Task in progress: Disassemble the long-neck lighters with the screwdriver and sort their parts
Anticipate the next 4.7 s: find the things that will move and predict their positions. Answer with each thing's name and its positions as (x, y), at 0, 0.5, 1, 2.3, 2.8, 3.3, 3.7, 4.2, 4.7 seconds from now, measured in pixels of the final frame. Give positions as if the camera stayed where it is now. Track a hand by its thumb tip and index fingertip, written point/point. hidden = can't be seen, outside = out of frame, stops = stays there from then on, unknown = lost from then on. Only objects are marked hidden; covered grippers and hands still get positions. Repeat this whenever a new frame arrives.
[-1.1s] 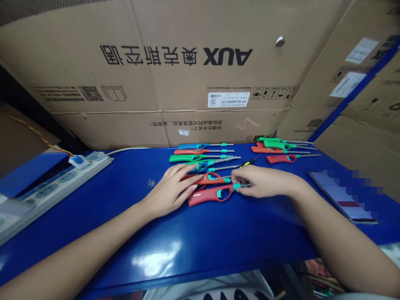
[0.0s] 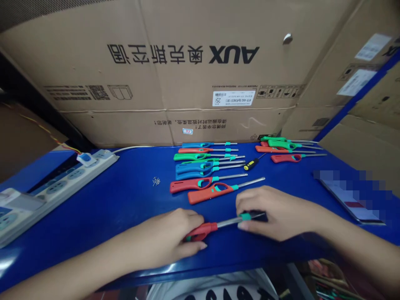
red long-neck lighter: (201, 231) (218, 197) hidden (205, 214) stops
orange long-neck lighter: (217, 191) (216, 198) (214, 209) (190, 201) (190, 201) (190, 201) (190, 201) (190, 201) hidden
red long-neck lighter: (199, 183) (199, 183) (199, 183) (205, 184) (200, 193) (201, 184) stops
blue long-neck lighter: (201, 173) (201, 173) (201, 173) (201, 173) (201, 173) (204, 168) (208, 184) (207, 218) (197, 199)
left hand: (204, 247)/(200, 243) (219, 203)/(221, 189) (218, 213)/(216, 213) (210, 187)/(203, 186) (206, 197)/(192, 198) (208, 175)/(206, 163) (209, 192)/(202, 188) (203, 222)/(195, 226) (200, 208)/(197, 202)
right hand: (241, 220)/(245, 222) (223, 192)/(224, 191) (222, 214)/(227, 213) (211, 185)/(211, 182) (233, 187)/(233, 188) (217, 164)/(217, 162) (213, 192)/(216, 187) (220, 221)/(221, 218) (225, 167)/(224, 172)

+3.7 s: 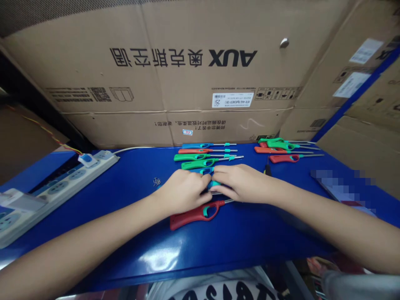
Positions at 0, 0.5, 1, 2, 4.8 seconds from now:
red long-neck lighter: (205, 212) (205, 212) (205, 212) (205, 212) (209, 190)
orange long-neck lighter: (191, 199) (191, 199) hidden hidden (187, 179)
blue long-neck lighter: (208, 183) (207, 216) (197, 198) (211, 199) (206, 173)
left hand: (209, 192)/(202, 188) (203, 221)/(195, 225) (200, 207)/(197, 202) (211, 208)/(206, 207) (205, 196)/(209, 171)
right hand: (213, 191)/(216, 187) (220, 220)/(221, 216) (224, 167)/(223, 172) (222, 203)/(227, 204) unknown

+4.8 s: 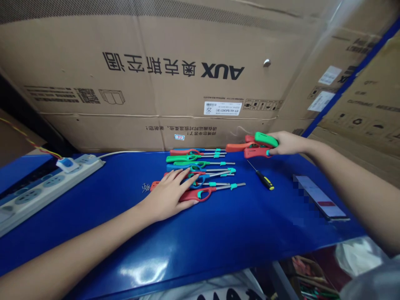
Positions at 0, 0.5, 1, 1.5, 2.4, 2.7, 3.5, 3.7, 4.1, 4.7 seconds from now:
red long-neck lighter: (200, 195) (197, 181) (200, 179) (204, 176) stops
orange long-neck lighter: (178, 184) (172, 177) (172, 171) (176, 172) stops
blue long-neck lighter: (197, 178) (196, 174) (194, 170) (200, 169) stops
green long-neck lighter: hidden (217, 195) (217, 189) (226, 189) (210, 221) (216, 259) (192, 158) (192, 159) stops
red long-neck lighter: hidden (203, 199) (200, 193) (214, 192) (214, 192) (214, 192) (212, 191) (208, 194) (209, 246) (185, 175)
orange long-neck lighter: hidden (190, 215) (180, 199) (185, 200) (191, 193) stops
red long-neck lighter: hidden (211, 214) (201, 207) stops
left hand: (196, 201)/(200, 176) (193, 185)/(194, 166) (199, 175)/(199, 163) (189, 220)/(185, 194) (211, 229)/(205, 222) (204, 268)/(192, 266) (191, 165)/(197, 150) (203, 170)/(205, 156) (210, 260)/(200, 253) (184, 188)/(188, 175)

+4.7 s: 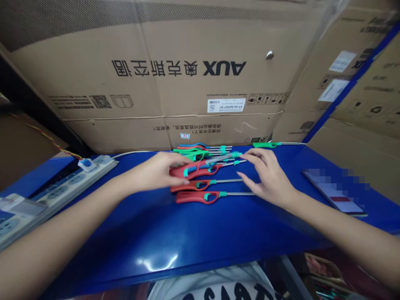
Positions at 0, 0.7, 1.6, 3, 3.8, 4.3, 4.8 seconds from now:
red long-neck lighter: (191, 170) (199, 149) stops
orange long-neck lighter: (198, 185) (205, 184) (178, 217) (197, 162) stops
red long-neck lighter: (205, 197) (205, 197) (205, 197) (212, 192) (189, 215) (197, 190) (198, 190)
left hand: (190, 182)/(194, 171) (212, 195)/(205, 185) (171, 231)/(174, 228) (207, 167)/(205, 150) (190, 232)/(186, 226) (197, 190)/(202, 186) (198, 196)/(200, 186)
right hand: (240, 174)/(237, 162) (220, 185)/(217, 179) (237, 202)/(243, 204) (220, 196)/(220, 193) (240, 213)/(248, 220) (265, 147)/(265, 145) (264, 151)/(267, 146)

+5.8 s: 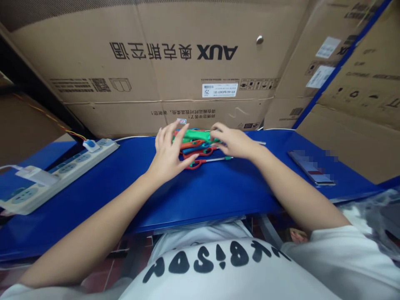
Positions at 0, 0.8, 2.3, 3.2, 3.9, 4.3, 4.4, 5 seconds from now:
green long-neck lighter: (200, 136) (191, 166) (199, 181) (199, 168) (197, 166) stops
left hand: (197, 155)/(191, 128) (195, 173)/(190, 171) (201, 206)/(194, 212) (187, 181)/(194, 176) (195, 180)/(195, 173) (201, 179)/(198, 173) (201, 182)/(198, 172) (201, 175)/(200, 168)
right hand: (214, 144)/(212, 141) (195, 171)/(196, 170) (206, 201)/(213, 196) (234, 172)/(233, 175) (212, 169)/(212, 168) (210, 171)/(210, 171) (209, 171)/(209, 171) (209, 172)/(213, 171)

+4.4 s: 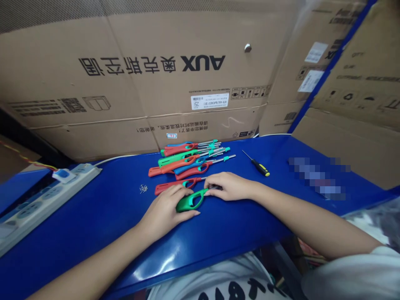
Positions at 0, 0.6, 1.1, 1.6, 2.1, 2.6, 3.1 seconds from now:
left hand: (199, 211)/(194, 197) (197, 203)/(196, 193) (197, 205)/(194, 191) (196, 201)/(192, 188) (172, 183)/(169, 177) (187, 200)/(186, 195) (182, 199)/(184, 194)

